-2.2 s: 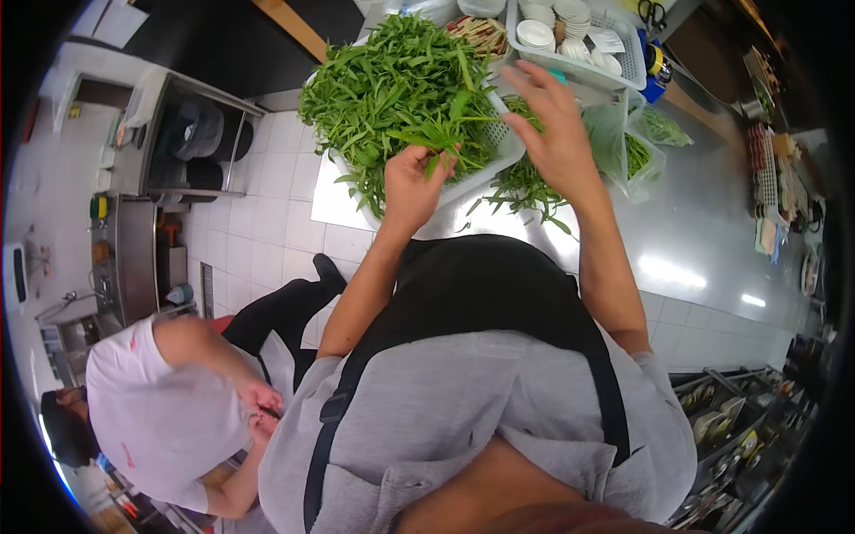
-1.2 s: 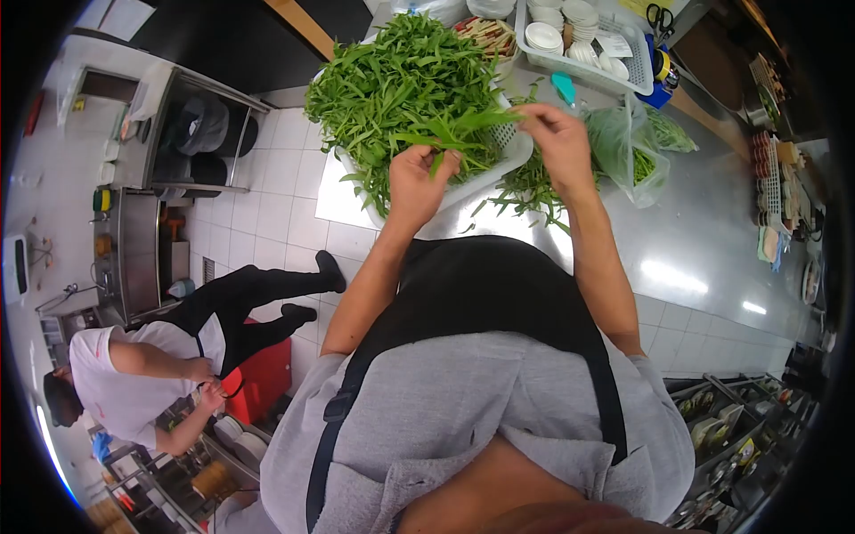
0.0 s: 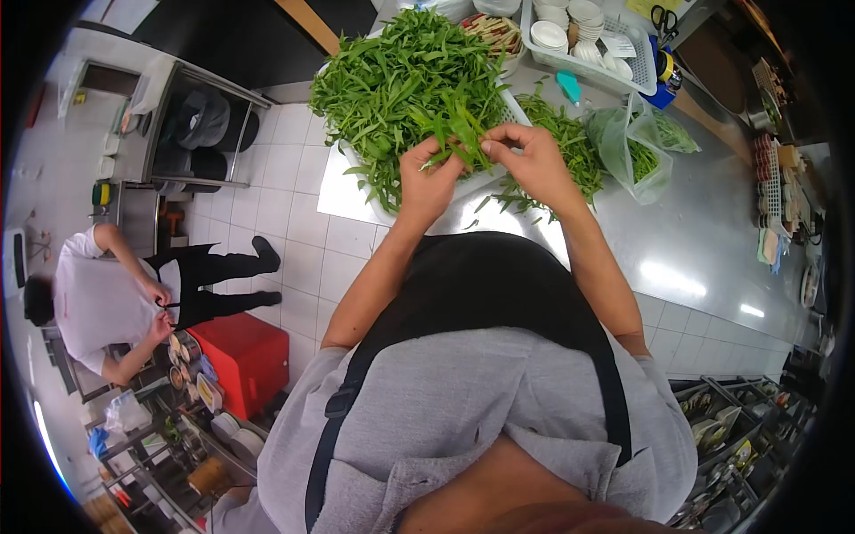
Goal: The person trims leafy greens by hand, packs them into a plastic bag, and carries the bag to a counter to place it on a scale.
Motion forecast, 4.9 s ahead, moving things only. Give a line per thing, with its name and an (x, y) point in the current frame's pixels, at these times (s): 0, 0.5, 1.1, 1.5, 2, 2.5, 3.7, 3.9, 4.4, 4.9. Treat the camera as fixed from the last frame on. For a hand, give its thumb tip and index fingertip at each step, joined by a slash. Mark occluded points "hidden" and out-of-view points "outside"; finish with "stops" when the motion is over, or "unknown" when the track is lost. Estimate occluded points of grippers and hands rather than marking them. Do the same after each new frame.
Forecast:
clear plastic bag of greens: (631, 150) (631, 150) (631, 150) (631, 150) (631, 150) (631, 150) (647, 143) (646, 142) (652, 145) (638, 145)
bunch of leafy green stems: (458, 132) (454, 136) (469, 133) (456, 130) (480, 121) (496, 119) (659, 137) (632, 132) hidden hidden
left hand: (465, 148)/(469, 140) (474, 150)/(475, 146) (482, 141)/(485, 135) (475, 131)/(479, 125) (483, 136)/(493, 134) (496, 153)/(496, 141) (616, 121)/(627, 96) (621, 123)/(645, 95) (624, 140)/(656, 105) (432, 177)/(431, 174)
right hand: (486, 147)/(484, 143) (484, 148)/(488, 147) (496, 143)/(497, 145) (558, 141)/(569, 129) (526, 137)/(526, 135) (503, 144)/(507, 137) (667, 157)/(668, 141) (642, 142)/(640, 134) (633, 132)/(629, 117) (602, 205)/(592, 186)

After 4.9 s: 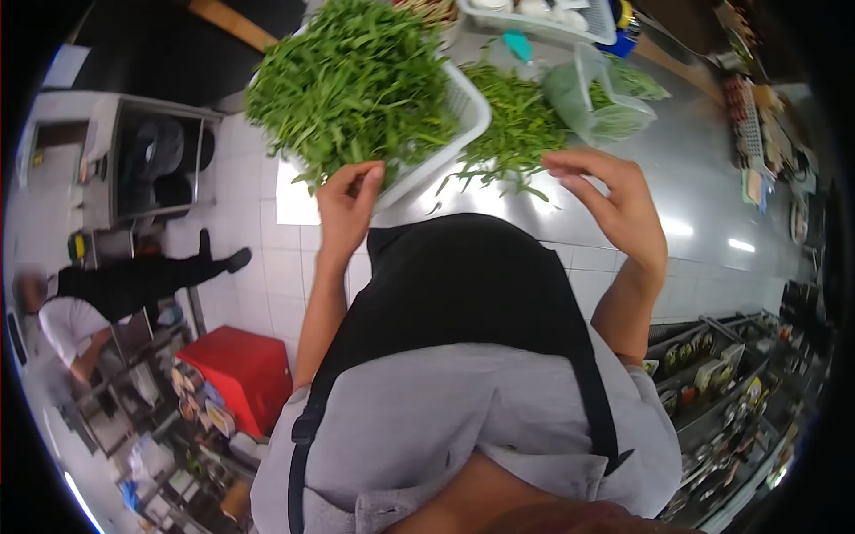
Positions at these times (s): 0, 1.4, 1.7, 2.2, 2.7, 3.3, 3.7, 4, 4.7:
small bunch of leafy green sprigs: hidden (442, 101) (467, 91) (473, 95) (463, 106) (454, 101) (448, 99) (455, 104) (428, 104)
left hand: (379, 171)/(378, 168) (433, 113)/(432, 100) (446, 115)/(455, 102) (469, 120)/(469, 107) (465, 113)/(467, 105) (451, 105)/(452, 107) (438, 102)/(442, 95) (448, 114)/(450, 95) (449, 108)/(449, 100)
right hand: (568, 176)/(553, 157) (453, 124)/(453, 112) (475, 111)/(480, 97) (507, 108)/(500, 94) (498, 120)/(488, 105) (480, 118)/(482, 114) (486, 112)/(480, 108) (475, 117)/(467, 116) (521, 94)/(514, 94)

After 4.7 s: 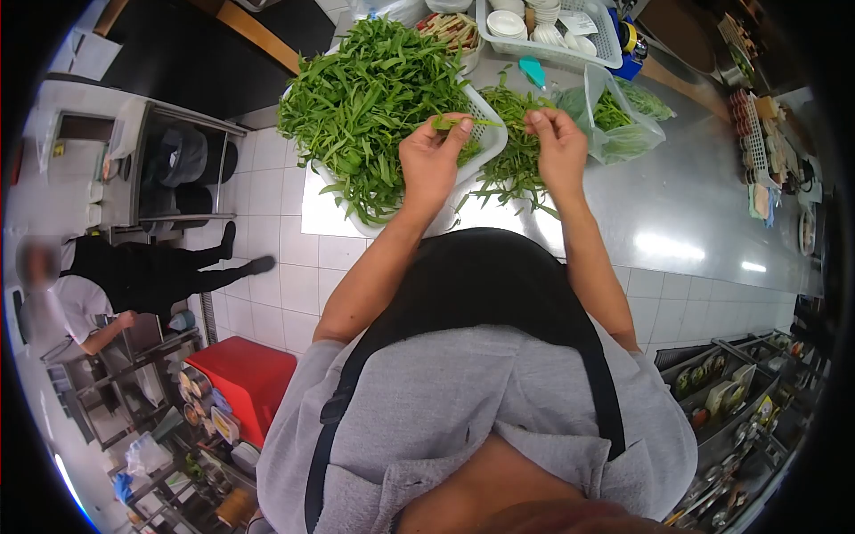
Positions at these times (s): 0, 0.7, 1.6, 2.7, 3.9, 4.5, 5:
small bunch of leafy green sprigs: (452, 123) (341, 157) (453, 118) (446, 112) (355, 127) (419, 125) (436, 111)
left hand: (470, 127)/(470, 119) (356, 160)/(358, 150) (490, 126)/(485, 119) (474, 109)/(474, 112) (357, 138)/(363, 132) (445, 129)/(445, 132) (448, 115)/(450, 115)
right hand: (534, 115)/(528, 115) (444, 139)/(446, 134) (489, 133)/(491, 130) (496, 138)/(501, 117) (451, 145)/(451, 140) (466, 121)/(456, 117) (486, 122)/(483, 109)

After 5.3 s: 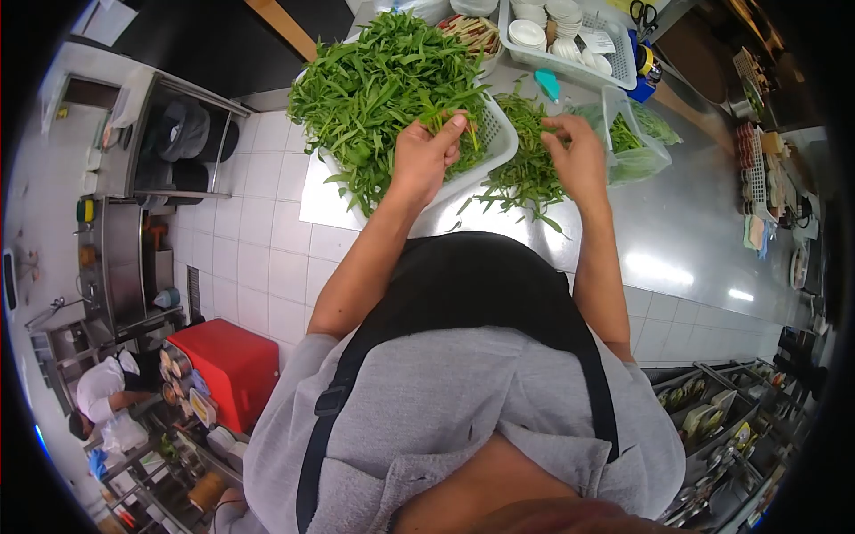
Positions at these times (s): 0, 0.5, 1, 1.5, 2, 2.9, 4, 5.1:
clear plastic bag of greens: (624, 139) (624, 139) (624, 139) (624, 139) (624, 139) (624, 139) (625, 131) (732, 359)
small bunch of leafy green sprigs: (446, 116) (437, 123) (451, 118) (385, 119) (359, 134) (489, 104) (627, 120) hidden
left hand: (460, 120)/(464, 116) (467, 132)/(469, 126) (473, 126)/(474, 124) (394, 116)/(402, 116) (368, 146)/(377, 142) (497, 125)/(510, 103) (619, 121)/(632, 82) (761, 363)/(788, 318)
right hand: (545, 133)/(551, 123) (502, 137)/(501, 134) (533, 125)/(532, 120) (504, 123)/(501, 116) (481, 138)/(473, 123) (512, 139)/(510, 127) (640, 133)/(639, 130) (728, 412)/(749, 393)

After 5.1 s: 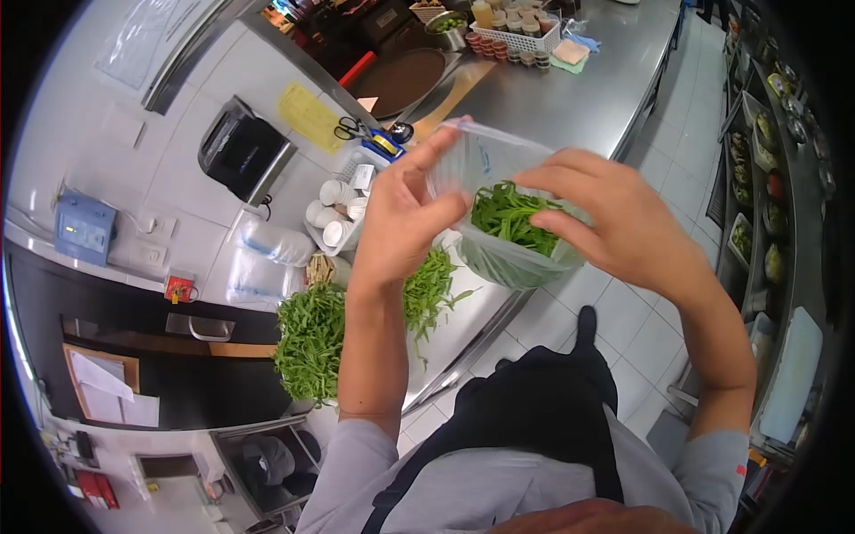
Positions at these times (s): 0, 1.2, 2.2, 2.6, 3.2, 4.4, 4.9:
clear plastic bag of greens: (508, 214) (754, 116) hidden hidden hidden hidden hidden
left hand: (467, 198)/(462, 130) (740, 82)/(744, 76) unknown
right hand: (545, 235)/(536, 195) (766, 112)/(772, 104) unknown

